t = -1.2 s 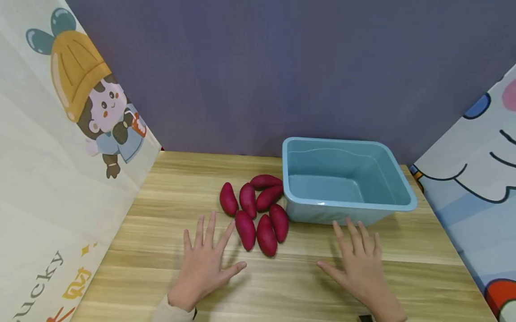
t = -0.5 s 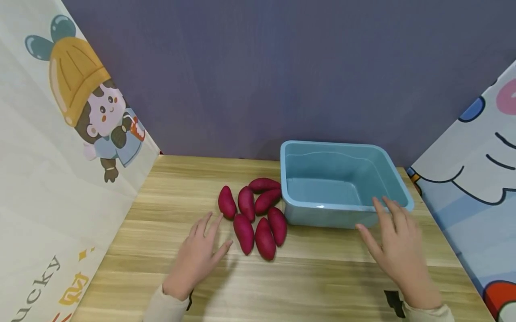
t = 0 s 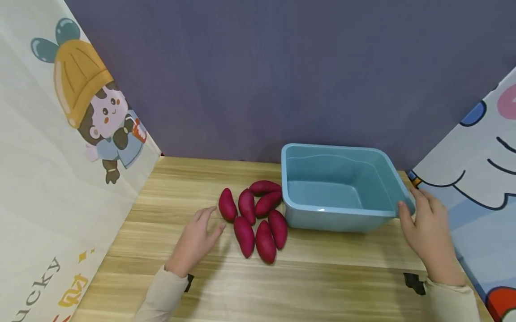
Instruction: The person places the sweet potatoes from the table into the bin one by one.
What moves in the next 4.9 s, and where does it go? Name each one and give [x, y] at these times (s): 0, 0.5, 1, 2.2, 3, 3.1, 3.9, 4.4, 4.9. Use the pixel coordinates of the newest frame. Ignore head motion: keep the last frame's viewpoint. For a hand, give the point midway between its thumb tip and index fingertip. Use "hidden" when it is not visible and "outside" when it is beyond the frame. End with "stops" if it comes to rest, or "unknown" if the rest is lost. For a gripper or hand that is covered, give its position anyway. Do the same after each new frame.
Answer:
purple-red sweet potato: [227, 205] [227, 205] [228, 205] [235, 181] [288, 139] [298, 137] [343, 156] [340, 165] [356, 196]
left hand: [221, 217] [222, 206] [224, 200] [230, 178] [284, 134] [295, 132] [342, 150] [342, 159] [342, 156]
right hand: [411, 195] [419, 202] stops

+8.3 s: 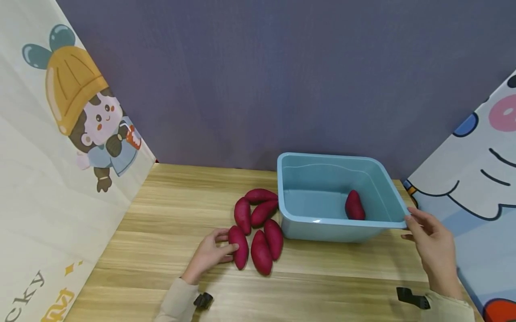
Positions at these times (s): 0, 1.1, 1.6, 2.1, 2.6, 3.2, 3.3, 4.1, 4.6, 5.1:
purple-red sweet potato: [238, 247] [233, 222] [245, 194] [266, 171] [302, 154] [334, 162] [334, 167] [333, 196] [339, 212] [339, 212]
left hand: [236, 241] [229, 216] [240, 187] [262, 163] [299, 144] [333, 152] [334, 157] [334, 168] [336, 166] [325, 160]

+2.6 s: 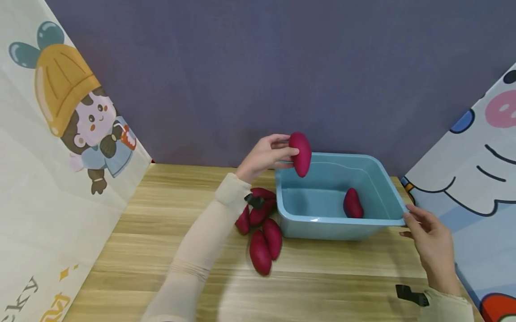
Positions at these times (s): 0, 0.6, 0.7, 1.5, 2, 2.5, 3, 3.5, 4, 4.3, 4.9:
purple-red sweet potato: [301, 154] [333, 160] [332, 165] [331, 194] [338, 211] stops
purple-red sweet potato: [243, 220] [243, 220] [243, 220] [243, 220] [243, 220] [243, 220] [243, 220] [243, 220] [243, 220] [243, 220] [231, 232]
left hand: [297, 143] [331, 151] [332, 155] [332, 167] [335, 165] [324, 159] [273, 173] [236, 195] [232, 208] [236, 211] [239, 212]

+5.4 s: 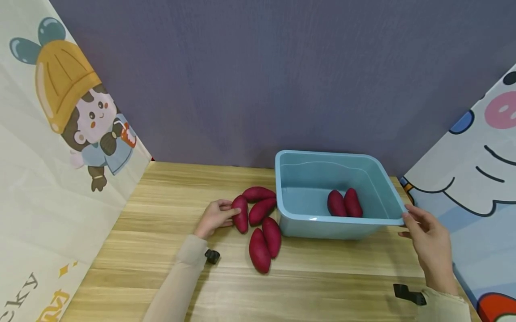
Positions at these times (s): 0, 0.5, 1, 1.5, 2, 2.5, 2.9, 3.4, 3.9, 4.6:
purple-red sweet potato: [240, 214] [239, 208] [240, 190] [254, 168] [288, 150] [321, 151] [332, 160] [328, 177] [316, 199] [316, 199]
left hand: [238, 208] [236, 202] [237, 183] [251, 161] [286, 142] [321, 143] [333, 152] [331, 168] [332, 168] [338, 160]

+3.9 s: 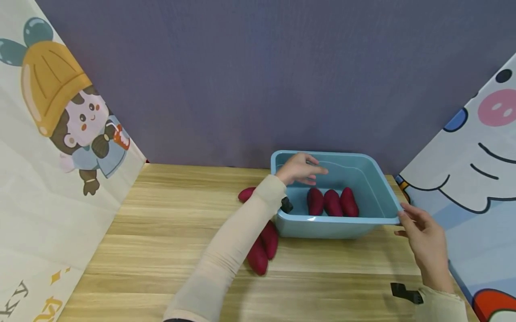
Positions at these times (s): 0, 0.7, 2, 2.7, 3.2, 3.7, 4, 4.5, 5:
purple-red sweet potato: [257, 255] [257, 255] [257, 255] [257, 255] [257, 252] [255, 253] [250, 245] [243, 216] [248, 192]
left hand: [327, 168] [334, 160] [253, 209] [252, 245] [257, 247] [254, 246] [248, 239] [239, 211] [243, 188]

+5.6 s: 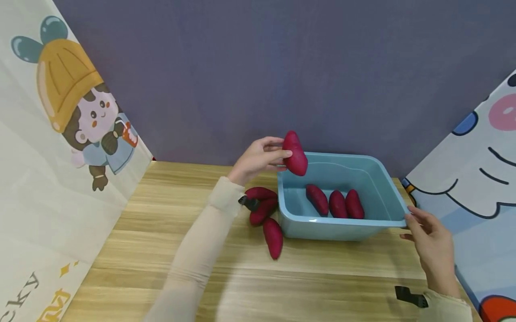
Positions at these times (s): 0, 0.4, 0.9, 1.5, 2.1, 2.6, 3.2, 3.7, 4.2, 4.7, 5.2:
purple-red sweet potato: [294, 154] [324, 151] [334, 162] [328, 179] [337, 203] hidden hidden hidden hidden hidden hidden
left hand: [291, 147] [322, 143] [334, 156] [329, 171] [330, 170] [333, 158] [301, 152] [261, 183] [255, 210] [259, 215] [257, 216]

